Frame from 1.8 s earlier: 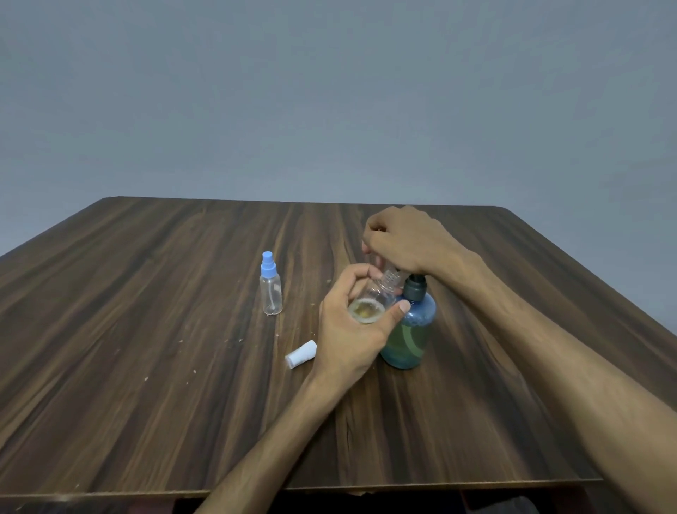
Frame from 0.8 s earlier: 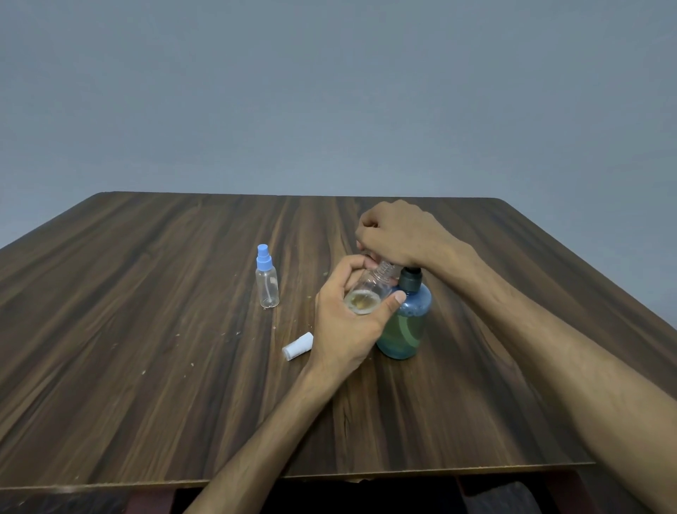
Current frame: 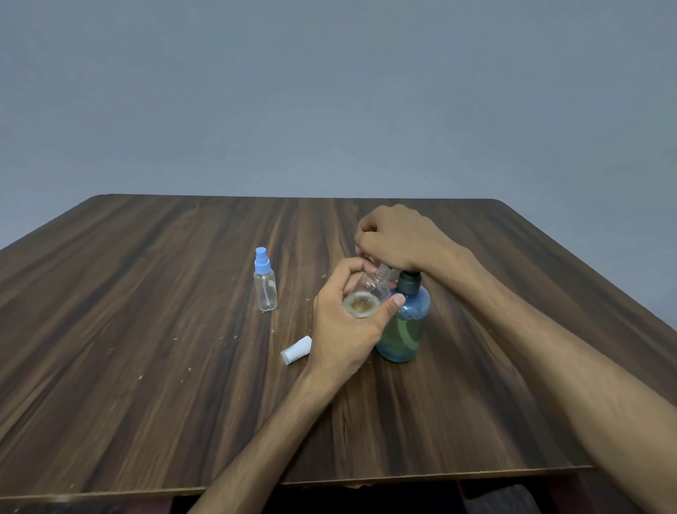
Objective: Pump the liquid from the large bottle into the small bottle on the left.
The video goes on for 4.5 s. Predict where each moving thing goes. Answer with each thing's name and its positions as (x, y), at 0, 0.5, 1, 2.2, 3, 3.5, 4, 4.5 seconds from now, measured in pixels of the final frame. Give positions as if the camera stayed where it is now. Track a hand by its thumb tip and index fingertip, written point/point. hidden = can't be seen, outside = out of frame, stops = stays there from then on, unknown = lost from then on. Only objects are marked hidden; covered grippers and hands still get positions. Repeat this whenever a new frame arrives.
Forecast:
right hand: (363, 241)/(365, 254) (362, 239)/(364, 250) (366, 233)/(366, 246) (358, 246)/(358, 263) (358, 247)/(368, 268) (359, 250)/(370, 269) (357, 246)/(364, 268) (356, 238)/(367, 262)

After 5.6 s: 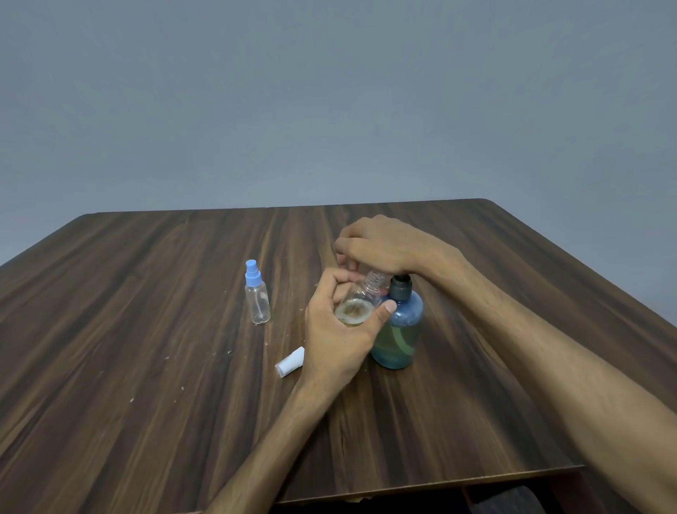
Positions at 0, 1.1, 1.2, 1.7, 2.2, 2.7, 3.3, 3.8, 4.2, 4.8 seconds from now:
right hand: (335, 245)/(348, 270) (343, 251)/(350, 278) (341, 244)/(347, 271) (342, 252)/(349, 277) (343, 246)/(356, 274) (345, 245)/(364, 265) (346, 247)/(360, 268) (346, 245)/(358, 260) (346, 253)/(358, 272) (345, 253)/(355, 272)

